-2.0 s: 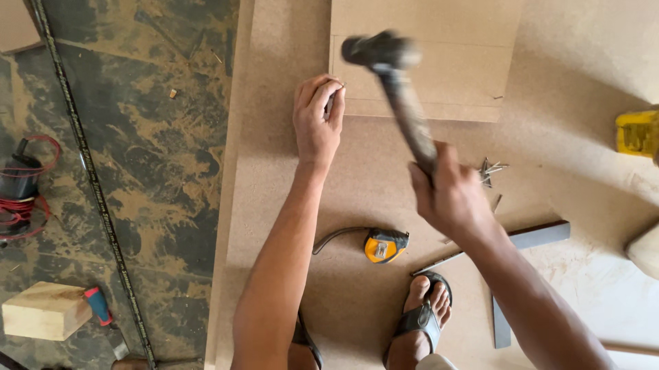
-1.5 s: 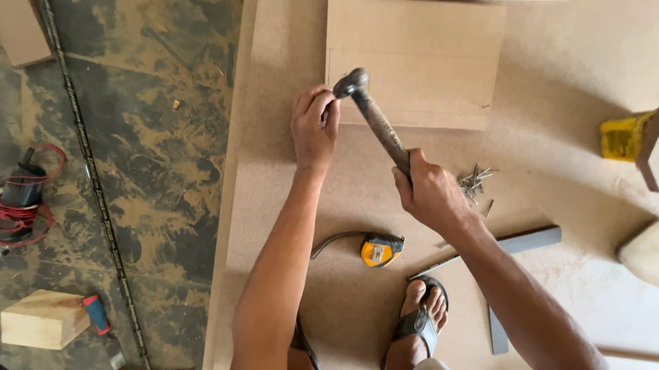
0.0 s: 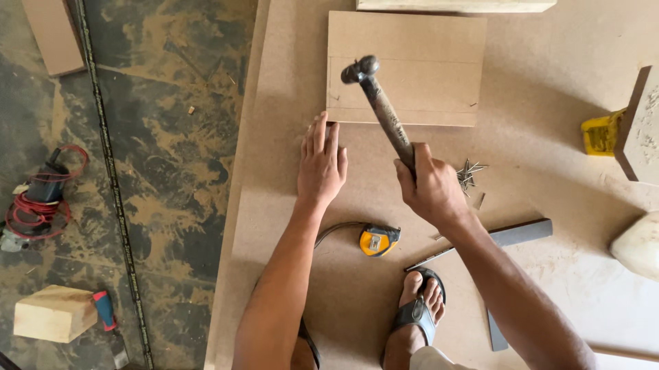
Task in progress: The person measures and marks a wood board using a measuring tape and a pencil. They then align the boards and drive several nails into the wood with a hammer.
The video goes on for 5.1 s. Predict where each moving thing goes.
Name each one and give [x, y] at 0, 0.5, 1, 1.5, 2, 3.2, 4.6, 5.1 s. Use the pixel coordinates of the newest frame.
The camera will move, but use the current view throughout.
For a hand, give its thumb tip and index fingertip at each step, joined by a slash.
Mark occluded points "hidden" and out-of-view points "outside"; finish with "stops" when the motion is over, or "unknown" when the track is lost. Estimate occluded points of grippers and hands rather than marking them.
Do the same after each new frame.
ball-peen hammer with wooden handle: [389, 119] [369, 135] [401, 162] [380, 197] [375, 213] [375, 213] [567, 146] [577, 134]
left hand: [343, 148]/[335, 123] [340, 148]/[333, 122] [337, 147]/[330, 122] [336, 119]/[322, 94] [329, 115]/[308, 90] [319, 126]/[290, 104] [441, 157]/[440, 147] [450, 167]/[435, 156]
right hand: [399, 163]/[412, 152] [387, 162]/[402, 151] [404, 192]/[414, 193] [386, 164]/[396, 166] [316, 138]/[326, 130] [416, 142]/[433, 122] [474, 171]/[475, 175] [475, 171]/[476, 175]

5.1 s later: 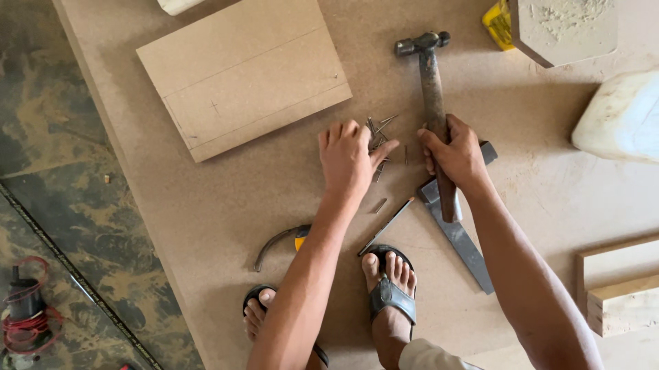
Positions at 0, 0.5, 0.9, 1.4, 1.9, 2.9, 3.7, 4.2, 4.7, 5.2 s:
ball-peen hammer with wooden handle: [436, 115] [428, 113] [430, 119] [420, 118] [420, 117] [399, 73] [360, 7] outside outside outside
left hand: [391, 142]/[368, 138] [380, 130]/[376, 125] [351, 130]/[347, 130] [368, 128]/[363, 124] [350, 141]/[360, 132] [316, 38]/[312, 35] stops
right hand: [421, 132]/[427, 134] [419, 132]/[425, 136] [420, 132]/[426, 135] [420, 130]/[426, 134] [420, 129]/[427, 132] [420, 134]/[423, 135] [419, 115]/[430, 102] [395, 93]/[410, 82] [398, 96]/[415, 86] [392, 91]/[407, 82]

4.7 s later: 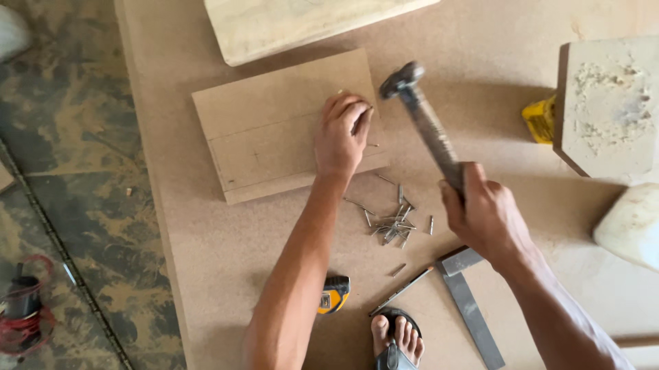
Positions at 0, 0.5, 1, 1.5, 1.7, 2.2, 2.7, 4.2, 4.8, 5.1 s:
ball-peen hammer with wooden handle: [437, 142] [438, 136] [435, 138] [433, 136] [468, 142] [475, 165] [477, 171] [454, 152] [336, 152] [282, 141]
small steel nail: [371, 107] [372, 104] [376, 93] [380, 82] stops
left hand: [370, 105]/[367, 103] [371, 106]/[368, 103] [357, 153]/[359, 135] [354, 160]/[359, 137] [346, 161]/[351, 139] [275, 163]/[251, 146] [366, 202]/[370, 185] [233, 124]/[231, 121] [232, 125]/[232, 122] [230, 127]/[226, 126]
right hand: [446, 182]/[464, 176] [441, 175]/[456, 169] [454, 175]/[469, 165] [446, 176]/[459, 165] [457, 187]/[470, 178] [461, 182]/[460, 187] [462, 180]/[462, 187] [438, 185]/[439, 187] [355, 194]/[363, 182] [309, 177]/[319, 156]

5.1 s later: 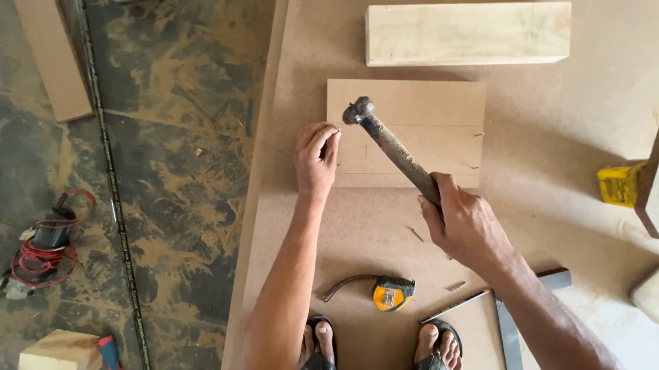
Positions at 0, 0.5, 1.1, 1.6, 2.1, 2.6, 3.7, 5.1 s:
ball-peen hammer with wooden handle: [403, 160] [386, 160] [385, 153] [395, 148] [402, 139] [389, 142] [538, 162] hidden
small steel nail: [339, 129] [337, 129] [339, 125] [338, 125] [337, 122] [335, 117] [335, 117] hidden
left hand: [337, 131]/[333, 129] [337, 132]/[335, 128] [337, 129]/[335, 127] [336, 128]/[333, 126] [335, 125]/[332, 124] [342, 160]/[332, 148] [334, 152]/[329, 148] [405, 196]/[420, 201]
right hand: [423, 199]/[435, 183] [411, 198]/[424, 182] [405, 194]/[418, 185] [409, 196]/[422, 181] [411, 184]/[423, 173] [408, 180]/[423, 169] [525, 190]/[548, 182] [420, 204]/[397, 171]

